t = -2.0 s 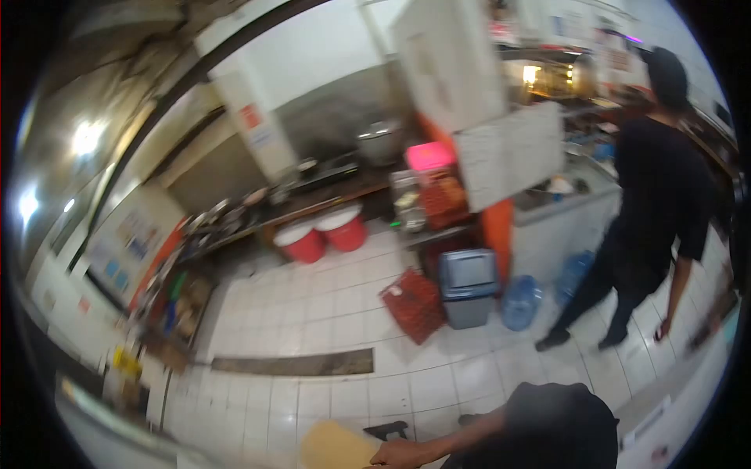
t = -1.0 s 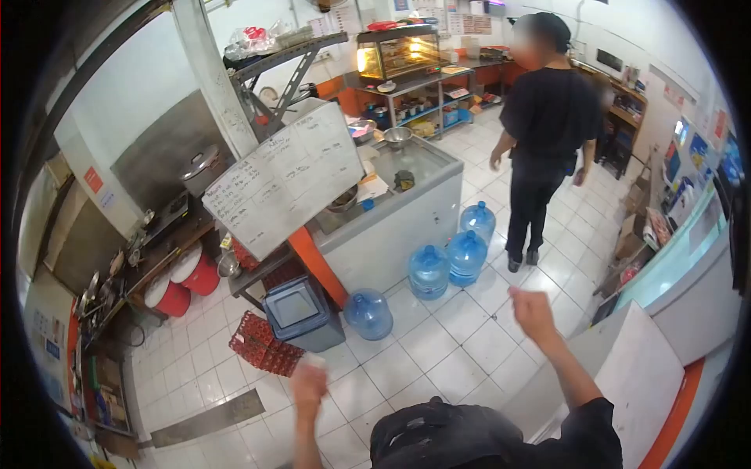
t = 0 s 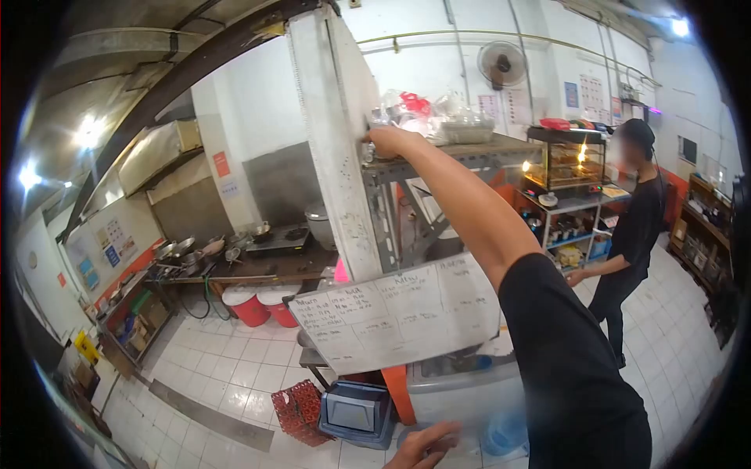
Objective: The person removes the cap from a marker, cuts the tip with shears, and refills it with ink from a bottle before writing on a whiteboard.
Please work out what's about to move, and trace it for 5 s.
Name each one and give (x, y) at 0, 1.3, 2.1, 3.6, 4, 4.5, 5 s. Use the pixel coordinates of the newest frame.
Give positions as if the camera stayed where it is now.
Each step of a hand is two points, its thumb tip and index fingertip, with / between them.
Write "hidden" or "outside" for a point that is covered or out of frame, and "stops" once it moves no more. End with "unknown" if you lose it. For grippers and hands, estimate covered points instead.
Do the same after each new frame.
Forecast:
white marker with black tip: (370, 143) (454, 364) (559, 344) (472, 336) (425, 357) (430, 323) (439, 299)
left hand: (451, 444)/(455, 425) (404, 451)/(409, 448) (382, 343)/(359, 354) (463, 357)/(457, 337) (395, 368)/(390, 371) (384, 399)/(381, 414) (331, 394)/(337, 412)
right hand: (381, 149)/(369, 146) (494, 388)/(487, 383) (554, 346)/(551, 348) (471, 335)/(472, 337) (420, 350)/(425, 356) (427, 324)/(434, 323) (421, 288)/(427, 281)

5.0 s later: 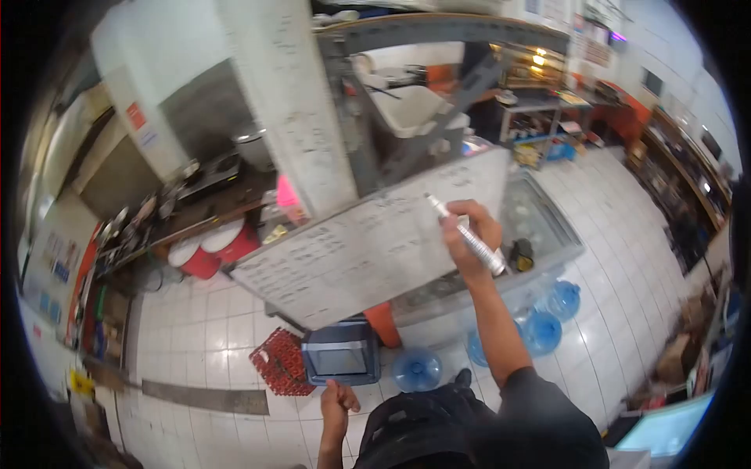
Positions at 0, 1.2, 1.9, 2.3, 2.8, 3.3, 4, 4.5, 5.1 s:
white marker with black tip: (466, 234) (423, 188) outside hidden hidden hidden hidden hidden hidden
left hand: (326, 379)/(341, 398) (299, 390)/(317, 402) outside unknown
right hand: (435, 218)/(444, 208) (400, 169)/(397, 175) outside unknown

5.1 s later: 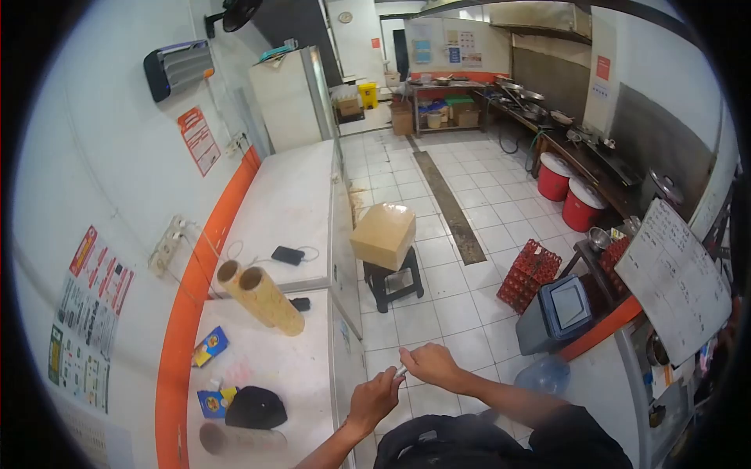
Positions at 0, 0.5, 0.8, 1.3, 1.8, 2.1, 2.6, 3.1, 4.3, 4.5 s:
white marker with black tip: (401, 372) (525, 347) (594, 319) (669, 273) (706, 238) hidden hidden hidden hidden hidden
white marker with red label: hidden hidden hidden hidden hidden hidden hidden hidden (545, 140) (546, 99)
left hand: (401, 379)/(396, 376) (517, 348)/(517, 361) (600, 348)/(594, 358) (663, 349)/(653, 354) (704, 242)/(704, 244) unknown
right hand: (401, 355)/(417, 365) (523, 333)/(528, 334) (623, 341)/(626, 328) (677, 345)/(677, 334) unknown

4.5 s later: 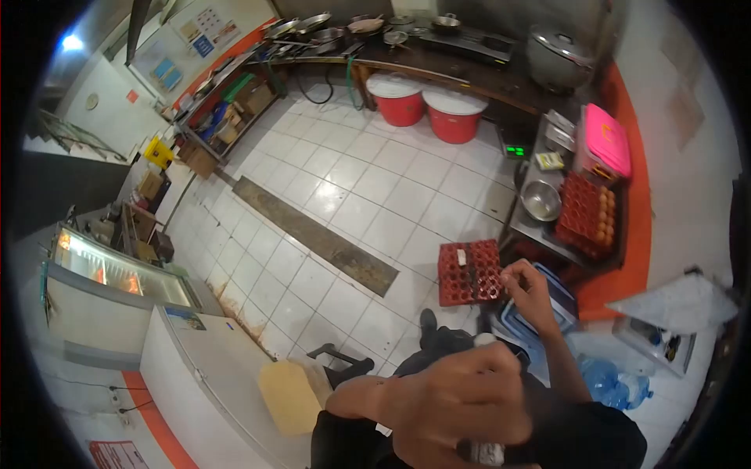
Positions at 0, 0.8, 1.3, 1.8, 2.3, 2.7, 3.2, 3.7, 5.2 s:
white marker with red label: (486, 405) (298, 18) (407, 20) (438, 35) (434, 7) outside outside outside outside
black-handled kitchen shears: hidden hidden (437, 3) (481, 23) outside outside outside outside outside
left hand: outside/(519, 468) (285, 16)/(289, 14) (407, 20)/(409, 18) (439, 34)/(440, 38) (437, 6)/(437, 7) outside outside outside outside/(418, 0)
right hand: (506, 275)/(507, 277) (396, 120)/(399, 122) (465, 101)/(468, 104) (502, 84)/(508, 83) (477, 37)/(478, 37) outside outside outside (442, 13)/(438, 12)

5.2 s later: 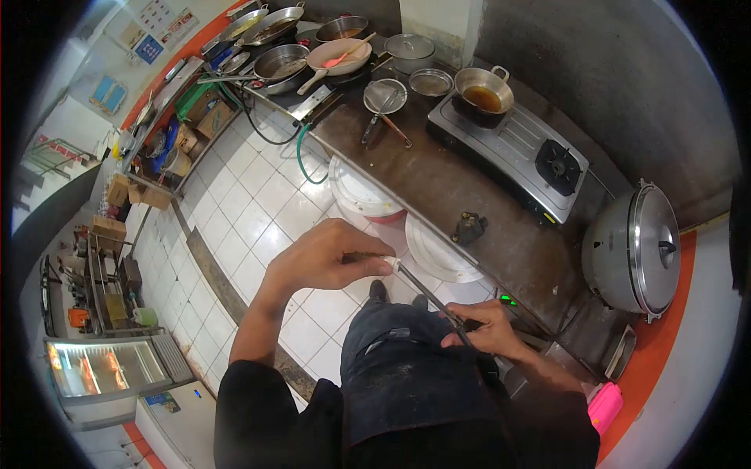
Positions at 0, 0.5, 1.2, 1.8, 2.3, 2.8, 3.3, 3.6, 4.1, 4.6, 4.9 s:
white marker with red label: (373, 259) (350, 294) (309, 262) (322, 259) (334, 262) (315, 252) (328, 260) (340, 405) (175, 361) (135, 264) (129, 240)
black-handled kitchen shears: (444, 310) (394, 335) (410, 292) (389, 284) (419, 294) (504, 238) (534, 275) (523, 277) stops
left hand: (385, 271)/(387, 257) (357, 299)/(363, 288) (323, 269)/(326, 254) (342, 267)/(347, 243) (357, 272)/(355, 252) (326, 257)/(326, 234) (318, 263)/(341, 251) (337, 409)/(354, 387) (165, 393)/(189, 377) (108, 341)/(114, 326) (124, 246)/(136, 230)
right hand: (445, 342)/(445, 308) (427, 367)/(422, 338) (452, 327)/(458, 289) (457, 321)/(446, 282) (451, 328)/(447, 292) (498, 262)/(501, 250) (524, 275)/(533, 273) (521, 255)/(533, 247) (455, 247)/(459, 237) (376, 246)/(380, 235) (346, 242)/(347, 234)

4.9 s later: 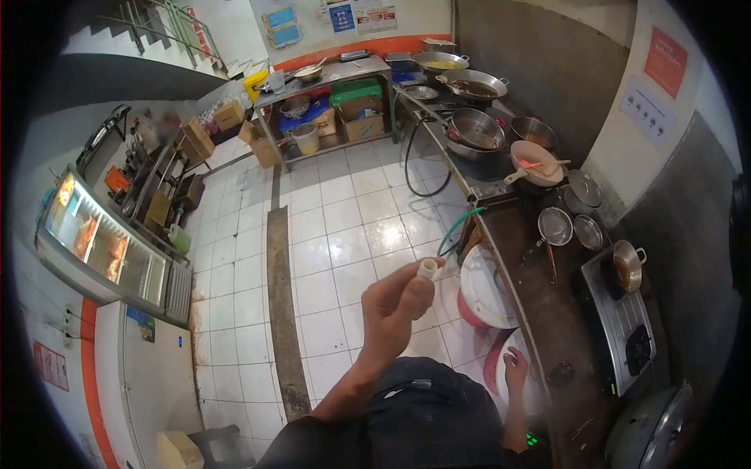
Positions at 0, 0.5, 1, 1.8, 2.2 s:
white marker with red label: (425, 274) (422, 404) (399, 412) (365, 421) (404, 268)
left hand: (421, 281)/(439, 265) (410, 373)/(433, 365) (398, 462)/(411, 460) (351, 392)/(379, 370) (395, 274)/(410, 251)
right hand: (507, 355)/(510, 348) (478, 346)/(480, 339) (467, 357)/(468, 349) (464, 369)/(466, 363) (466, 369)/(467, 363)

